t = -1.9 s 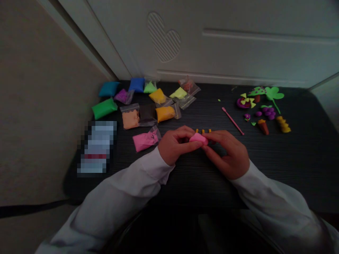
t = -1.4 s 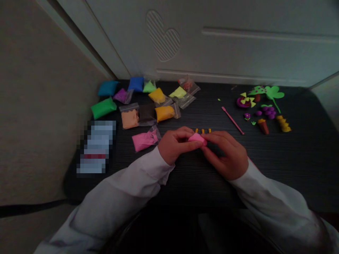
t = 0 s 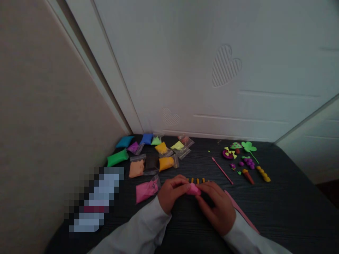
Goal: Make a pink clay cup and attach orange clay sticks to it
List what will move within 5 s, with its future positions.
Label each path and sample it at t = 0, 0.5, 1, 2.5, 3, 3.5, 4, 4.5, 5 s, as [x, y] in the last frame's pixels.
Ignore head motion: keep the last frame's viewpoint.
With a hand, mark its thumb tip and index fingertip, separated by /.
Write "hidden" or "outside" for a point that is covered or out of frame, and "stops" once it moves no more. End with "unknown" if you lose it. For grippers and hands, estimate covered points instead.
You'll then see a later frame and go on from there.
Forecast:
left hand: [191, 186]/[191, 191] [191, 186]/[192, 191] [194, 189]/[194, 188] [196, 195]/[198, 191] stops

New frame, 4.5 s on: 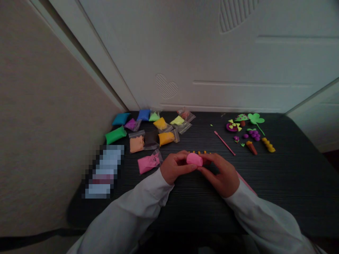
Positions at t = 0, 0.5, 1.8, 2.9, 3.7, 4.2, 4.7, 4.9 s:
pink clay cup: [194, 159] [195, 160] [196, 155] [199, 154] [199, 154] [200, 159] [195, 162] [196, 161]
left hand: [197, 167]/[199, 162] [197, 167]/[199, 163] [196, 163]/[193, 149] [195, 164]/[193, 152] [197, 164]/[193, 155] [192, 158]/[194, 152] [193, 158]/[193, 157] [194, 159]/[193, 155]
right hand: [200, 169]/[199, 157] [201, 170]/[199, 156] [208, 168]/[196, 159] [204, 162]/[202, 157] [202, 164]/[202, 161] [204, 168]/[202, 165] [200, 172]/[198, 161] [200, 172]/[199, 159]

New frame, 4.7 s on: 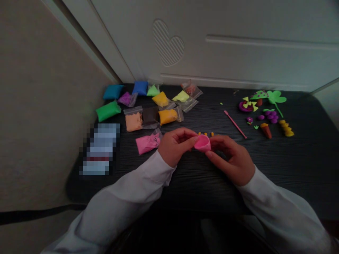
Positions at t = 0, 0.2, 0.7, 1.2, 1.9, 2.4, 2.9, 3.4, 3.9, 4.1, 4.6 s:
pink clay cup: [202, 144] [204, 142] [204, 144] [204, 142] [204, 142] [206, 141] [207, 140] [209, 139] [203, 133] [205, 137] [207, 140]
left hand: [200, 139]/[199, 138] [202, 140]/[200, 136] [202, 141]/[201, 138] [197, 134]/[200, 135] [201, 140]/[199, 139] [201, 141]/[200, 141] [201, 141]/[201, 144] [202, 142]/[203, 141] [205, 145]/[208, 138] [204, 147]/[208, 142] [202, 143]/[205, 135]
right hand: [207, 155]/[206, 143] [207, 155]/[206, 140] [207, 155]/[206, 141] [208, 154]/[208, 140] [207, 154]/[207, 140] [208, 152]/[208, 139] [209, 150]/[209, 138] [212, 147]/[211, 136] [214, 144]/[212, 136] [218, 146]/[215, 132] [211, 152]/[209, 146]

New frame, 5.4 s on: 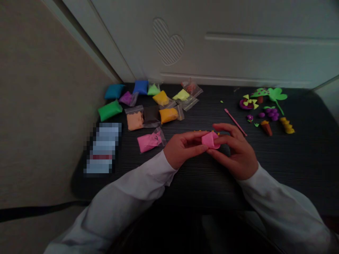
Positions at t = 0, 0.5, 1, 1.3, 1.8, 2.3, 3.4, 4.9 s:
left hand: [208, 150]/[211, 133] [208, 151]/[212, 135] [207, 149]/[209, 132] [207, 148]/[208, 132] [206, 148]/[207, 131] [205, 148]/[205, 130] [206, 144]/[206, 136] [205, 146]/[205, 135]
right hand: [210, 152]/[212, 146] [211, 152]/[213, 151] [213, 148]/[212, 144] [213, 147]/[212, 144] [213, 146]/[211, 142] [213, 146]/[212, 141] [213, 148]/[211, 143] [214, 149]/[213, 141]

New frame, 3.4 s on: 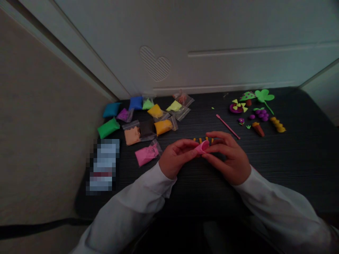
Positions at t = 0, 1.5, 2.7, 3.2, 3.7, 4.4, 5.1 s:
pink clay cup: [202, 148] [201, 148] [202, 151] [203, 149] [203, 149] [203, 145] [187, 132]
left hand: [199, 153]/[198, 145] [198, 155]/[196, 144] [197, 155]/[197, 146] [196, 147]/[197, 144] [197, 148]/[197, 145] [196, 149]/[196, 142] [182, 138]/[184, 130]
right hand: [206, 156]/[203, 152] [207, 158]/[205, 150] [210, 155]/[205, 152] [204, 160]/[203, 152] [203, 161]/[202, 153] [206, 156]/[206, 151] [221, 134]/[217, 130]

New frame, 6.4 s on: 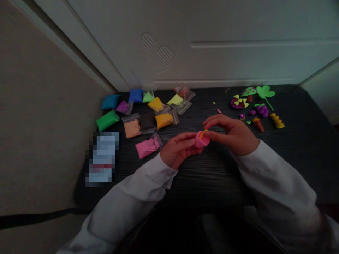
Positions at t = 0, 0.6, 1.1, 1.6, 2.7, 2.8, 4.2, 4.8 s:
pink clay cup: [202, 140] [197, 134] [202, 139] [183, 124] [196, 131] stops
orange clay stick: [203, 134] [197, 127] [202, 134] [205, 129] hidden hidden hidden hidden
left hand: [196, 142]/[199, 134] [191, 136]/[194, 129] [194, 139]/[197, 135] [178, 127]/[181, 123] [195, 142]/[193, 128] [196, 142]/[194, 129] [193, 137]/[192, 129] [191, 134]/[192, 128]
right hand: [206, 134]/[205, 130] [212, 124]/[208, 122] [206, 131]/[200, 126] [209, 124]/[208, 125] [208, 131]/[202, 124] [208, 131]/[204, 123] [201, 142]/[199, 139] [203, 140]/[200, 136]

